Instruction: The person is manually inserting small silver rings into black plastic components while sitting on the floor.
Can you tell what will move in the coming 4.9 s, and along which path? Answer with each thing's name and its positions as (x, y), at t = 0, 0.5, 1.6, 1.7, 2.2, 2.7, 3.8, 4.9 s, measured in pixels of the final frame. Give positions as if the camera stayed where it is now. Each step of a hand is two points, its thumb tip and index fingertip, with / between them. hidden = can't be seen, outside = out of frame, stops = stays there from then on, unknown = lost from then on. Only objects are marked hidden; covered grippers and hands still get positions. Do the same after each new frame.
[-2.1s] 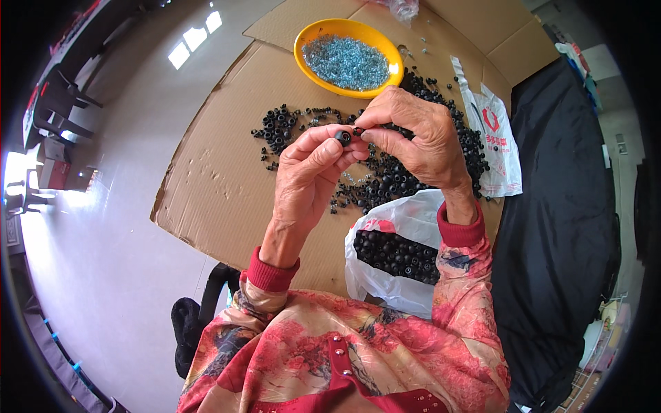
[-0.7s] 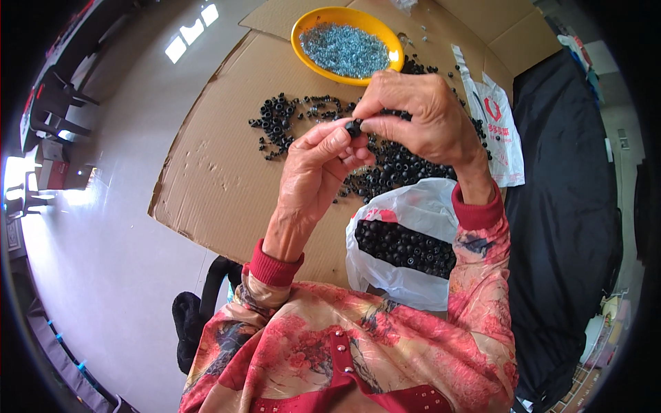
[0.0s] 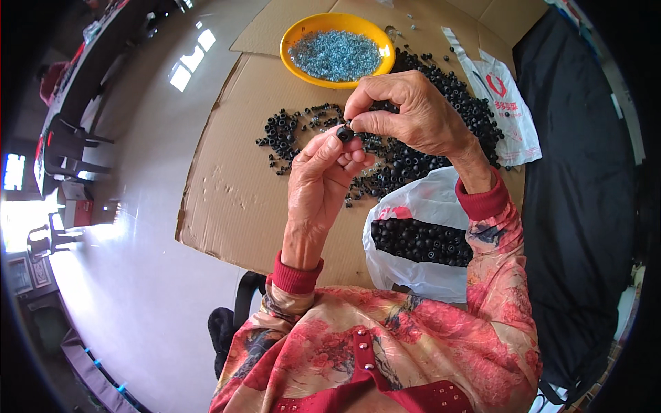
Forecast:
black plastic cap: (345, 133) (343, 132) (352, 137) (351, 137) (363, 132) hidden hidden hidden
left hand: (329, 139)/(347, 127) (328, 138)/(343, 125) (338, 140)/(349, 129) (337, 141)/(349, 129) (350, 135)/(363, 120) (304, 159)/(312, 149) (336, 229)/(336, 214) (306, 195)/(305, 191)
right hand: (356, 121)/(355, 115) (357, 121)/(356, 119) (361, 139)/(359, 126) (361, 141)/(358, 129) (371, 140)/(376, 125) (415, 237)/(419, 226) (379, 220)/(369, 216) (323, 193)/(320, 185)

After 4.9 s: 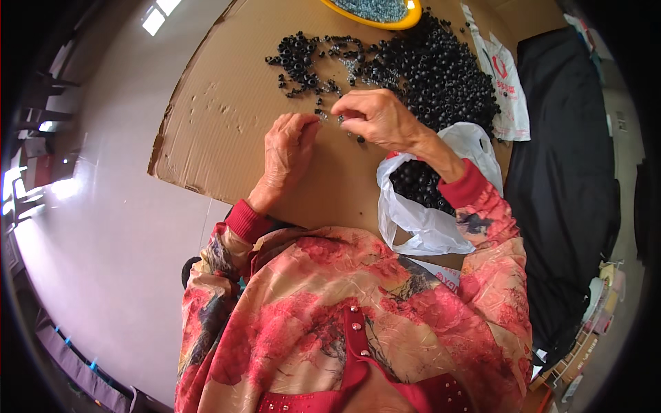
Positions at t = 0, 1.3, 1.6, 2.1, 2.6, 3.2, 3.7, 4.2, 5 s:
black plastic cap: hidden hidden hidden hidden (424, 68) (399, 53) (410, 55) (376, 30) (330, 20)
left hand: (315, 126)/(315, 122) (342, 107)/(343, 99) (379, 138)/(382, 132) (376, 117)/(375, 111) (400, 63)/(415, 68) (372, 49)/(391, 51) (392, 55)/(406, 53) (359, 30)/(377, 27) (315, 24)/(333, 19)
right hand: (345, 123)/(340, 114) (413, 96)/(409, 93) (391, 85)/(389, 80) (394, 82)/(394, 78) (425, 77)/(429, 59) (406, 63)/(408, 43) (415, 65)/(410, 47) (407, 48)/(403, 21) (382, 88)/(380, 89)

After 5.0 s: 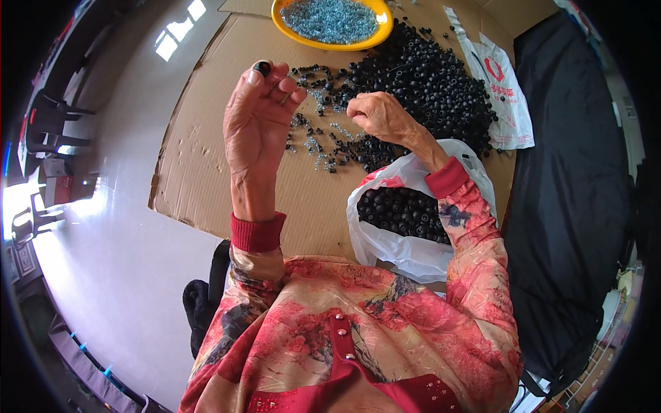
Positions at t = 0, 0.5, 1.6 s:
black plastic cap: (262, 69) (270, 71) (336, 88)
left hand: (248, 77)/(265, 68) (259, 77)/(271, 69) (322, 91)/(338, 79)
right hand: (358, 113)/(357, 114) (338, 119)/(340, 118) (355, 84)/(352, 73)

